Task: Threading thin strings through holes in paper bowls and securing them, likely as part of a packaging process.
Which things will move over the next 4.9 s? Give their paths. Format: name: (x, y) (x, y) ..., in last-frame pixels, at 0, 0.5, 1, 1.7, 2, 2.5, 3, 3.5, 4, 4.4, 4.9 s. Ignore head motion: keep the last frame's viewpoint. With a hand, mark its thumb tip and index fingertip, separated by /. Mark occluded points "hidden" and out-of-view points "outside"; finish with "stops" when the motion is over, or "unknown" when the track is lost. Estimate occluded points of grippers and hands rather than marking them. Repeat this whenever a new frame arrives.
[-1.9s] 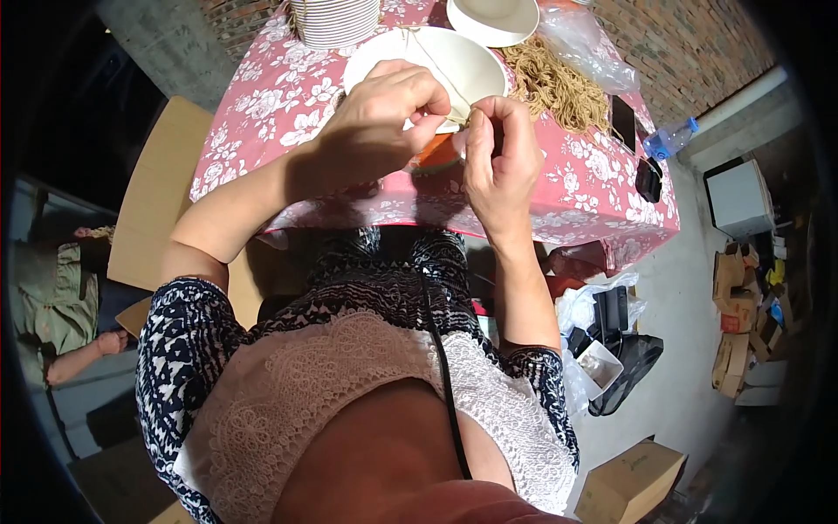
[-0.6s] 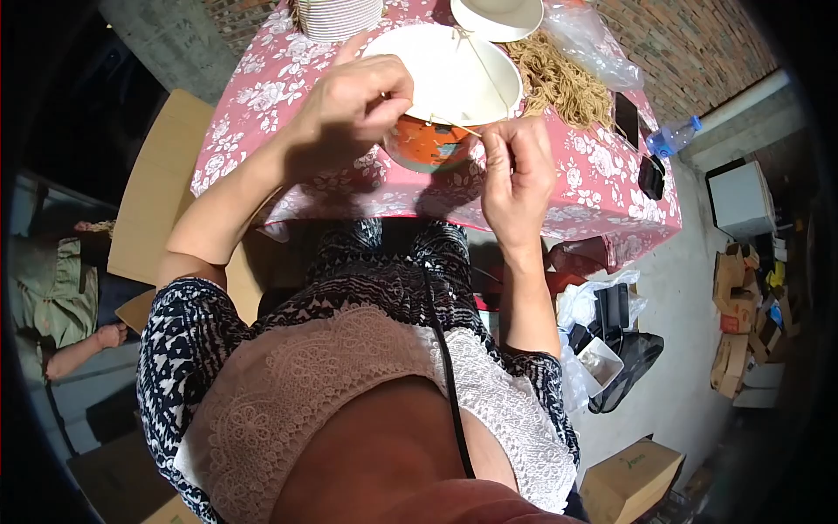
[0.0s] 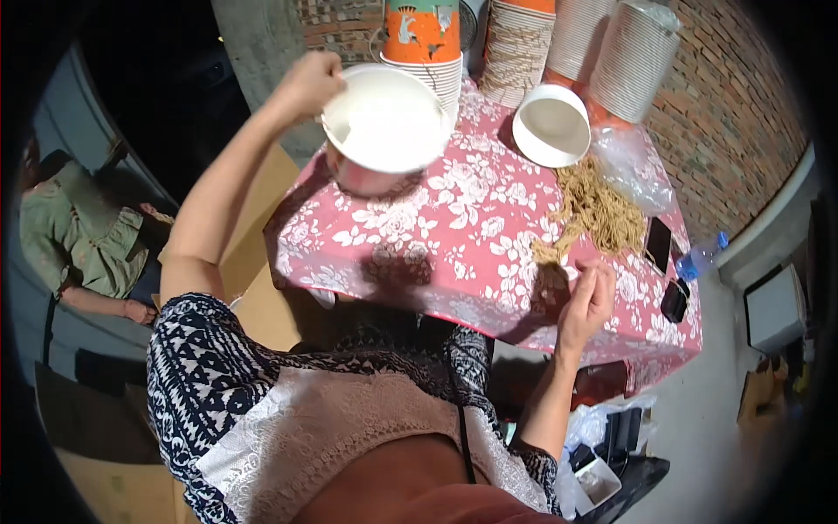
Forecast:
orange paper bowl with white inside: (385, 128) (429, 31) stops
large open cardboard box: (262, 262) (262, 262) (262, 262) (267, 251) (270, 238) (279, 244) (271, 249) (275, 258) (281, 252) (275, 253) (261, 242)
left hand: (341, 80)/(332, 81) outside (468, 134)/(472, 129) (254, 208)/(261, 206) (312, 226)/(323, 216) (314, 218)/(310, 217) (283, 236)/(277, 232) (286, 249)/(283, 240) (329, 261)/(321, 263) (340, 270)/(334, 271) (294, 214)/(285, 211)
right hand: (591, 271)/(580, 267) (576, 271)/(566, 273) (577, 270)/(567, 273) (574, 254)/(564, 265) (575, 250)/(566, 262) (587, 252)/(584, 262) (587, 244)/(584, 258) (587, 241)/(592, 248) (585, 242)/(589, 249) (577, 238)/(585, 245) (572, 250)/(574, 254)

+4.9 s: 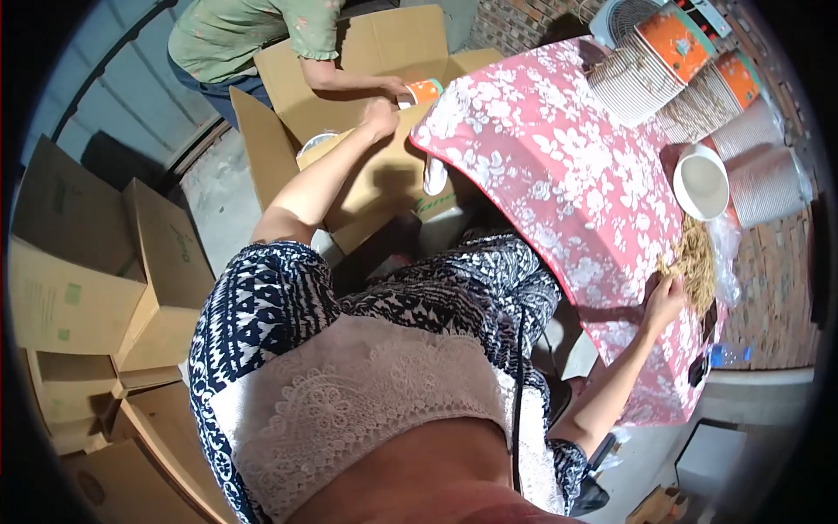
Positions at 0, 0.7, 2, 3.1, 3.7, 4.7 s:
orange paper bowl with white inside: (422, 93) (422, 93) outside hidden (682, 56) (682, 56)
large open cardboard box: (354, 131) (527, 96) stops
left hand: (399, 116)/(387, 109) outside outside (669, 63)/(677, 38) (659, 214)/(656, 214) (679, 228)/(675, 232)
right hand: (672, 277)/(666, 280) (669, 287)/(660, 294) (679, 290)/(672, 294) (670, 285)/(665, 288) (682, 298)/(672, 297) (683, 299)/(674, 298)

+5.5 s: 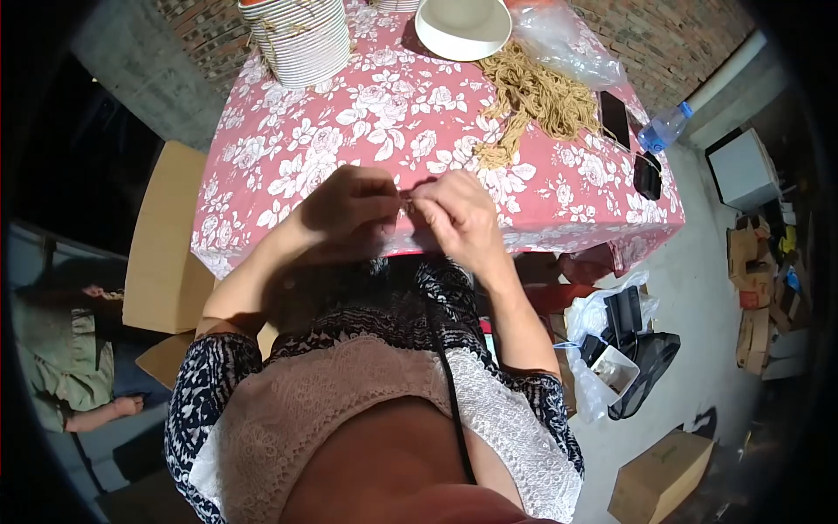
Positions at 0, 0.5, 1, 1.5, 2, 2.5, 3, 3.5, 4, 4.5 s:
orange paper bowl with white inside: (463, 25) (463, 25) (460, 21) (449, 47) (385, 82) (374, 135) (385, 125) (392, 133) (386, 146) (384, 145)
thin tan string: (405, 199) hidden hidden hidden hidden (454, 188) (457, 119) (415, 142) (436, 173) (432, 171)
left hand: (397, 206)/(390, 215) (424, 29)/(415, 30) outside (433, 17)/(440, 1) (325, 67)/(316, 77) (296, 106)/(289, 124) (324, 114)/(344, 95) (405, 198)/(394, 134) (407, 170)/(412, 145) (413, 178)/(412, 159)
right hand: (421, 202)/(424, 198) (508, 163)/(506, 165) (503, 173)/(503, 173) (506, 170)/(504, 169) (522, 160)/(514, 163) (463, 190)/(457, 186) (481, 128)/(467, 117) (422, 143)/(419, 132) (437, 177)/(442, 157) (432, 181)/(435, 163)

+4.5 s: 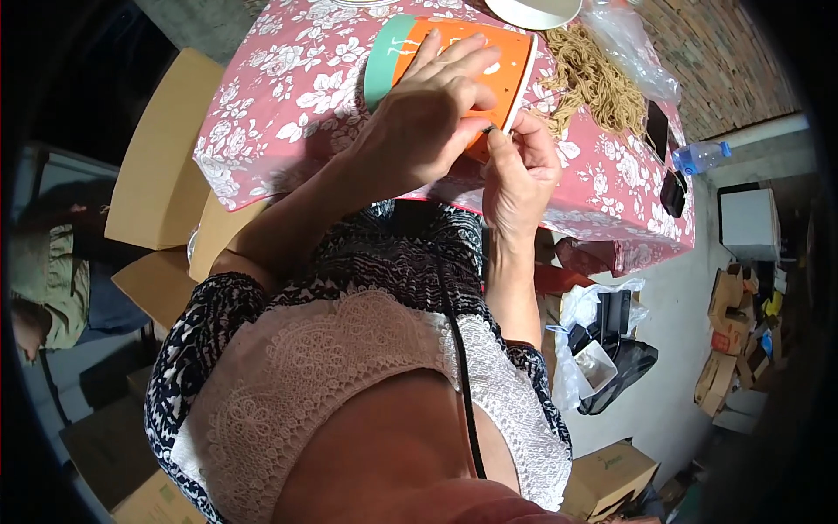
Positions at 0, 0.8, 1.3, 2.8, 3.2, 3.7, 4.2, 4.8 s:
orange paper bowl with white inside: (452, 79) (456, 80) (456, 65) (451, 24) (451, 24) (451, 24) (451, 24) (454, 53)
thin tan string: (496, 120) (491, 115) hidden (512, 126) (499, 120) (505, 103) (489, 90) (484, 88)
left hand: (476, 121)/(486, 101) (454, 153)/(428, 154) (405, 28)/(418, 9) (488, 139)/(486, 129) (481, 77)/(457, 85) (439, 77)/(438, 74) (447, 46)/(439, 51) (456, 57)/(449, 59)
right hand: (493, 130)/(501, 113) (488, 119)/(494, 104) (496, 123)/(483, 103) (543, 115)/(527, 115) (510, 125)/(505, 116) (514, 107)/(509, 107) (497, 102)/(499, 103) (492, 99)/(495, 102)

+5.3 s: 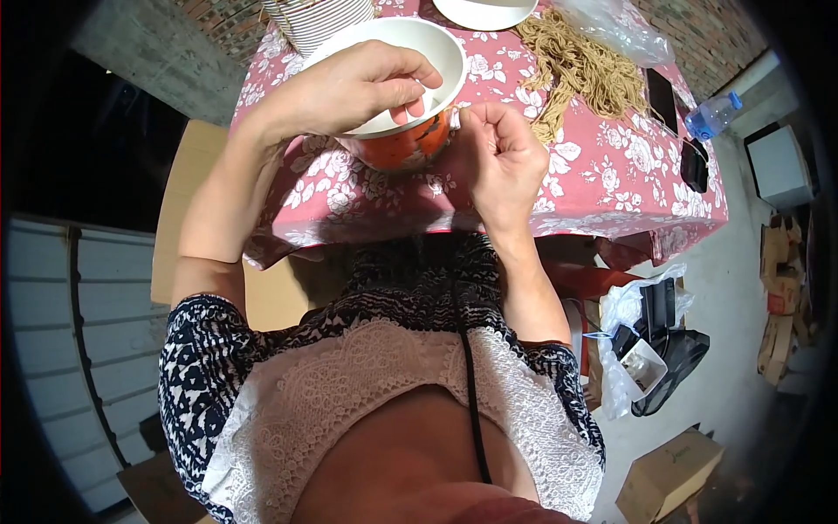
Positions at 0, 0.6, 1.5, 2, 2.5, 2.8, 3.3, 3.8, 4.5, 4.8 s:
orange paper bowl with white inside: (390, 92) (391, 72) (391, 72) (391, 72) (397, 84) stops
thin tan string: (454, 110) (459, 133) (462, 107) (481, 120) (455, 112) (451, 106) (448, 109) (459, 112) stops
left hand: (427, 94)/(434, 88) (443, 124)/(441, 114) (466, 116)/(439, 135) (417, 31)/(424, 57) (425, 90)/(433, 92) (434, 97)/(438, 91) (437, 110)/(448, 112) (435, 91)/(441, 80) (459, 98)/(451, 98) (429, 42)/(412, 58)
right hand: (466, 115)/(467, 117) (479, 134)/(472, 137) (460, 143)/(458, 137) (492, 117)/(488, 116) (468, 111)/(463, 121) (464, 109)/(459, 118) (457, 107)/(454, 113) (473, 114)/(468, 114) stops

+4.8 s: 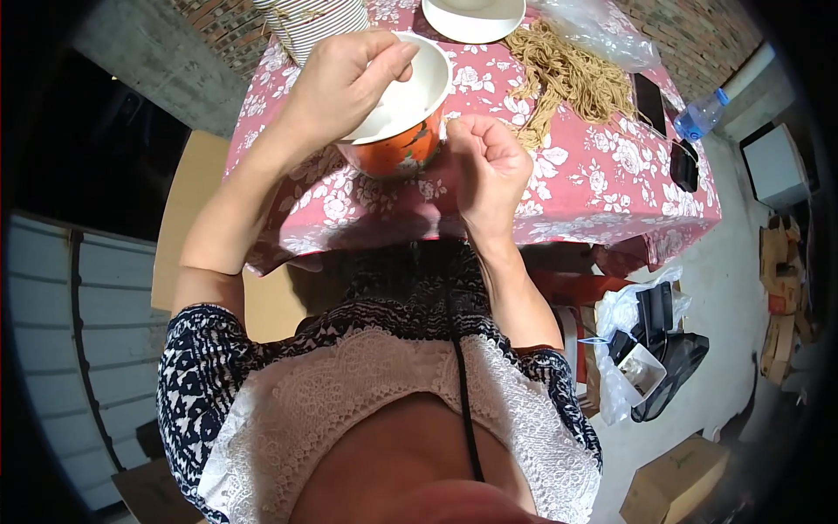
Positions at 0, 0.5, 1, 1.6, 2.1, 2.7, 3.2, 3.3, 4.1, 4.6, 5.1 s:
thin tan string: (444, 123) (438, 119) (433, 120) (417, 100) (438, 92) (470, 91) (469, 88) (467, 88) (448, 97) stops
left hand: (411, 59)/(398, 74) (421, 106)/(429, 107) (424, 117)/(433, 116) (401, 92)/(390, 100) (417, 48)/(416, 75) (468, 114)/(470, 109) (467, 104)/(457, 106) (465, 104)/(455, 104) (435, 98)/(437, 90) (434, 102)/(432, 96) (438, 93)/(431, 98)
right hand: (456, 123)/(449, 128) (447, 125)/(443, 128) (442, 114)/(437, 124) (454, 134)/(459, 127) (471, 168)/(472, 166) (511, 112)/(497, 111) (482, 109)/(485, 100) (478, 108)/(482, 105) (455, 111)/(455, 102) (456, 113)/(450, 104) (462, 133)/(469, 131)

